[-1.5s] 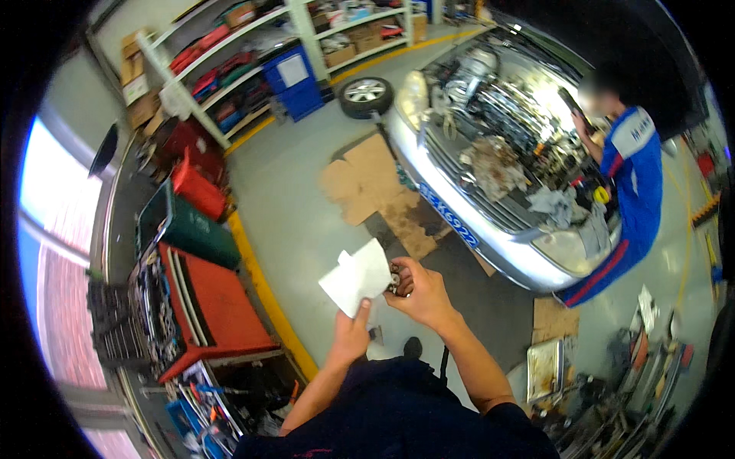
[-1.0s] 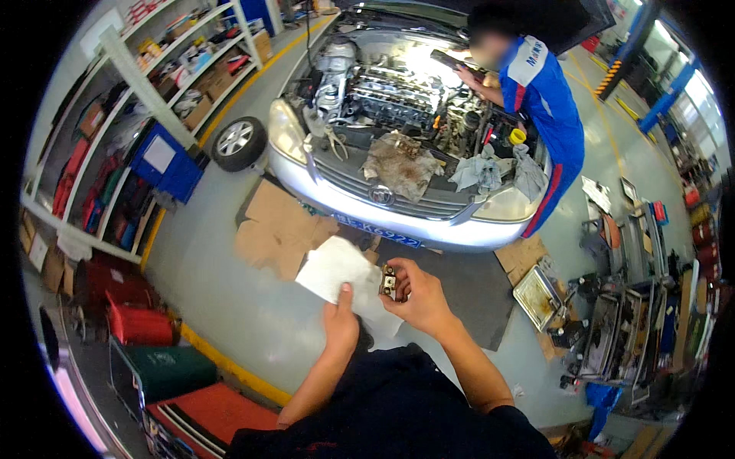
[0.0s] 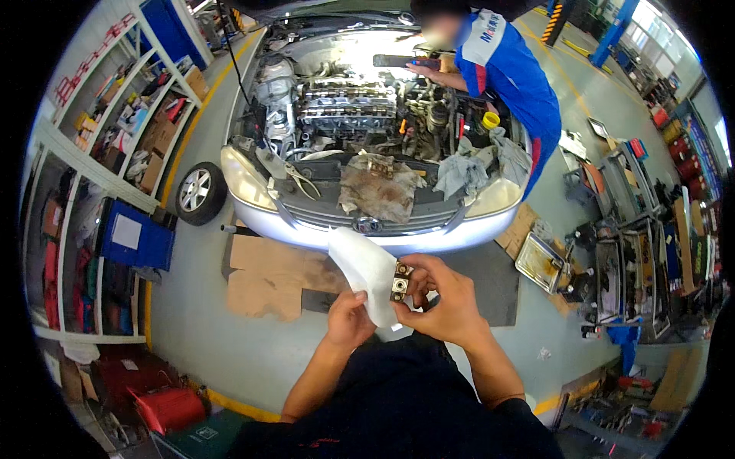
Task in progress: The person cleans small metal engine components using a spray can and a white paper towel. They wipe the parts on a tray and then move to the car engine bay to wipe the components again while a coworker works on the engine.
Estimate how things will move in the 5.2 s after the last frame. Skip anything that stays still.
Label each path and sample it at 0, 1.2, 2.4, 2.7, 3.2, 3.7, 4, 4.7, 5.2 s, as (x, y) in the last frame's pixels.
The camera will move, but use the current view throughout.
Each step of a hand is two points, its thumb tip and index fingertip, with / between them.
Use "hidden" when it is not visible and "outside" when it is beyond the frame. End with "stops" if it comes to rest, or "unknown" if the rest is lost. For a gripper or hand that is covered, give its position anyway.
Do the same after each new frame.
white paper towel: (367, 273) (430, 218) (453, 190) (444, 200) (392, 204) (390, 226) (405, 231) (432, 240) (455, 221)
metal camshaft bearing cap with bolts: (401, 283) (490, 213) (504, 190) (506, 184) (470, 212) (450, 232) (455, 236) (502, 228) (501, 213)
left hand: (361, 293)/(382, 272) (460, 232)/(456, 211) (460, 188)/(455, 183) (428, 193)/(429, 185) (380, 217)/(382, 214) (406, 248)/(401, 229) (424, 237)/(412, 221) (437, 238)/(430, 229) (461, 219)/(454, 211)
right hand: (394, 306)/(402, 260) (490, 242)/(485, 185) (511, 212)/(495, 169) (518, 201)/(492, 166) (469, 233)/(463, 193) (449, 255)/(447, 215) (455, 255)/(453, 215) (501, 247)/(501, 209) (500, 227)/(506, 199)

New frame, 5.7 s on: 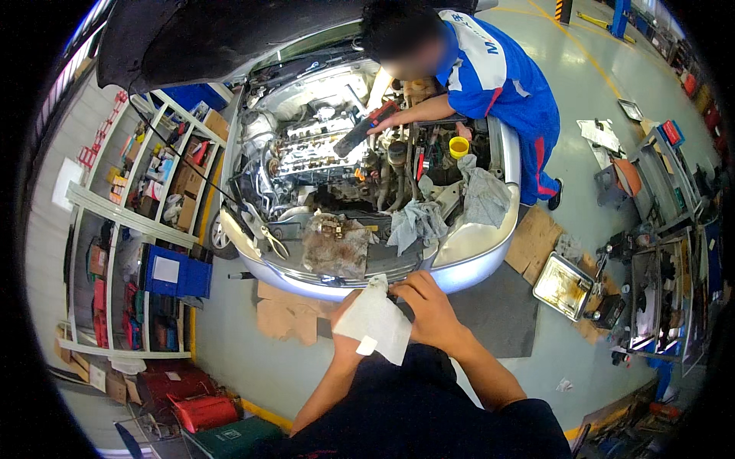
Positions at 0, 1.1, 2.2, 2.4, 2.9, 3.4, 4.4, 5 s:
white paper towel: (374, 320) (315, 198) (317, 186) (322, 187) (309, 180) (317, 180) (268, 234) (295, 213)
metal camshaft bearing cap with bolts: (394, 298) (346, 221) (351, 202) (363, 193) (352, 173) (349, 174) (346, 174) (313, 162)
left hand: (380, 312)/(374, 294) (337, 213)/(348, 204) (345, 202)/(349, 194) (334, 205)/(340, 198) (352, 201)/(350, 184) (343, 195)/(343, 187) (282, 243)/(282, 244) (319, 213)/(321, 212)
right hand: (392, 317)/(392, 291) (352, 239)/(340, 210) (357, 219)/(350, 188) (360, 211)/(364, 177) (361, 191)/(351, 153) (364, 187)/(349, 154) (346, 182)/(344, 166) (311, 155)/(320, 154)

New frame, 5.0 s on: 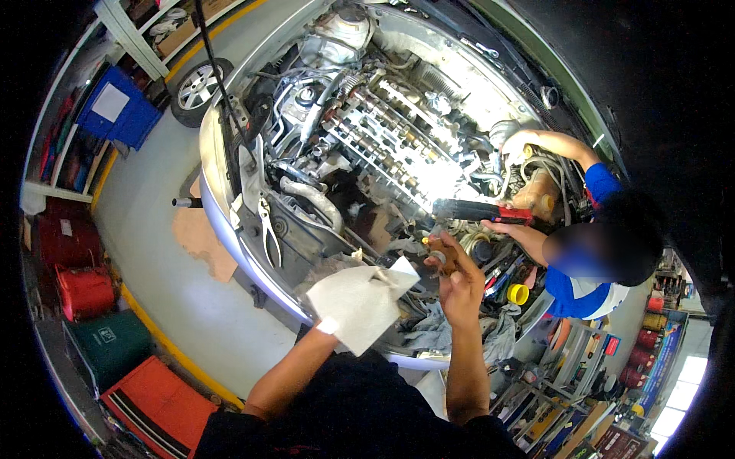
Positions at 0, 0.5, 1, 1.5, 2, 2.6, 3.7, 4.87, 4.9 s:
white paper towel: (362, 302) (411, 332) (420, 358) (406, 337) (389, 318) (379, 299) stops
metal camshaft bearing cap with bolts: (438, 257) (454, 339) (465, 375) (486, 370) (483, 372) (484, 390) (486, 386) (424, 328) (424, 328)
small yellow cup: (518, 294) (518, 294) (518, 294) (518, 294) (518, 294) (518, 294) (515, 297) (411, 180) (412, 181)
left hand: (377, 293)/(376, 283) (434, 332)/(441, 327) (450, 362)/(450, 357) (405, 335)/(407, 321) (382, 302)/(390, 278) (500, 302)/(512, 281) (513, 309)/(520, 283) (410, 191)/(420, 174) (410, 191)/(420, 174)
right hand: (456, 272)/(445, 236) (457, 362)/(453, 315) (460, 392)/(469, 356) (475, 377)/(489, 357) (473, 378)/(491, 364) (476, 396)/(492, 385) (479, 391)/(492, 380) (417, 333)/(433, 323) (416, 331)/(432, 322)

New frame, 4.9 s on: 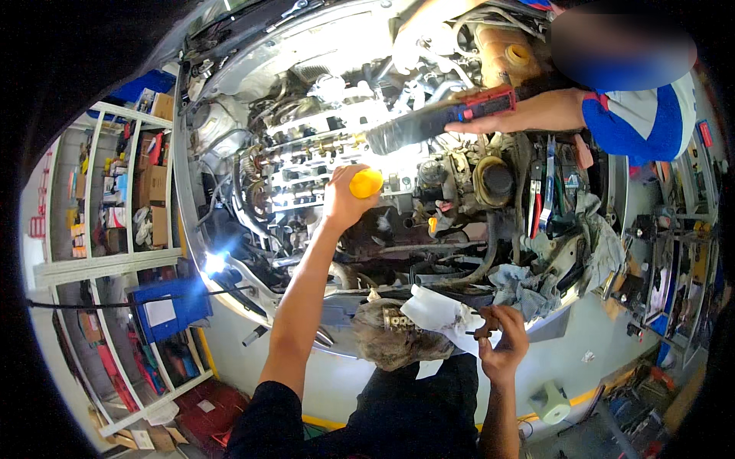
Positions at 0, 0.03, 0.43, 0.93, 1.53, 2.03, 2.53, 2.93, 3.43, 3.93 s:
metal camshaft bearing cap with bolts: (486, 325) (485, 325) (474, 322) (473, 321) (465, 320) (460, 319) stops
small yellow cup: (365, 184) (367, 183) (366, 180) (362, 178) (328, 184) stops
left hand: (376, 193)/(367, 170) (375, 193)/(367, 170) (374, 190)/(367, 166) (374, 189)/(364, 160) (339, 194)/(330, 168) stops
right hand: (479, 336)/(495, 310) (477, 336)/(493, 310) (465, 337)/(480, 307) (465, 334)/(480, 306) (457, 335)/(471, 306) (452, 334)/(466, 304) stops

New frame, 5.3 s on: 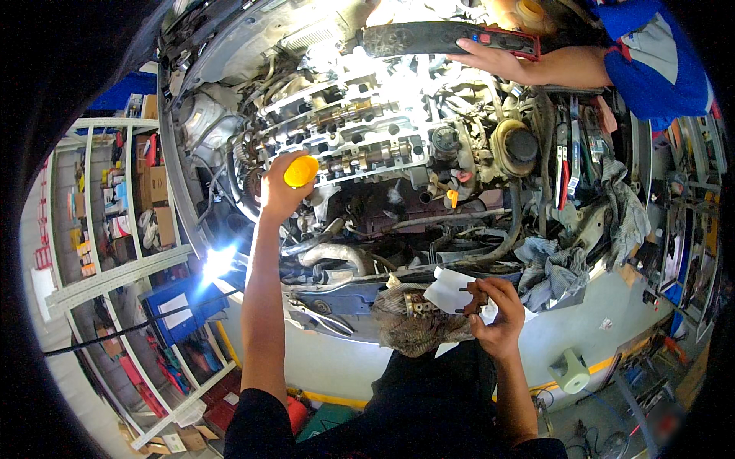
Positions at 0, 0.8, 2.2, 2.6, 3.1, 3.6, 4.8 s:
small yellow cup: (301, 172) (296, 170) (267, 182) stops
left hand: (312, 181)/(305, 153) (311, 180)/(301, 153) (279, 190)/(269, 166) stops

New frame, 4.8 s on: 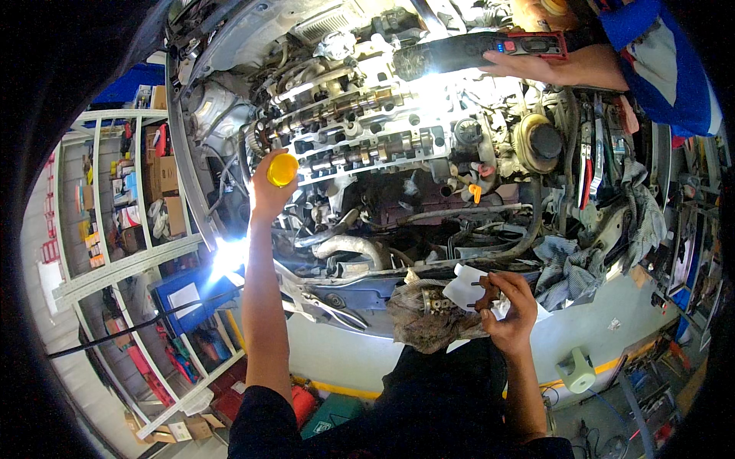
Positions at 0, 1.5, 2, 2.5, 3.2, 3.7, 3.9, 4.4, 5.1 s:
small yellow cup: (283, 170) (256, 181) stops
left hand: (295, 177)/(284, 152) (270, 182)/(252, 166) stops

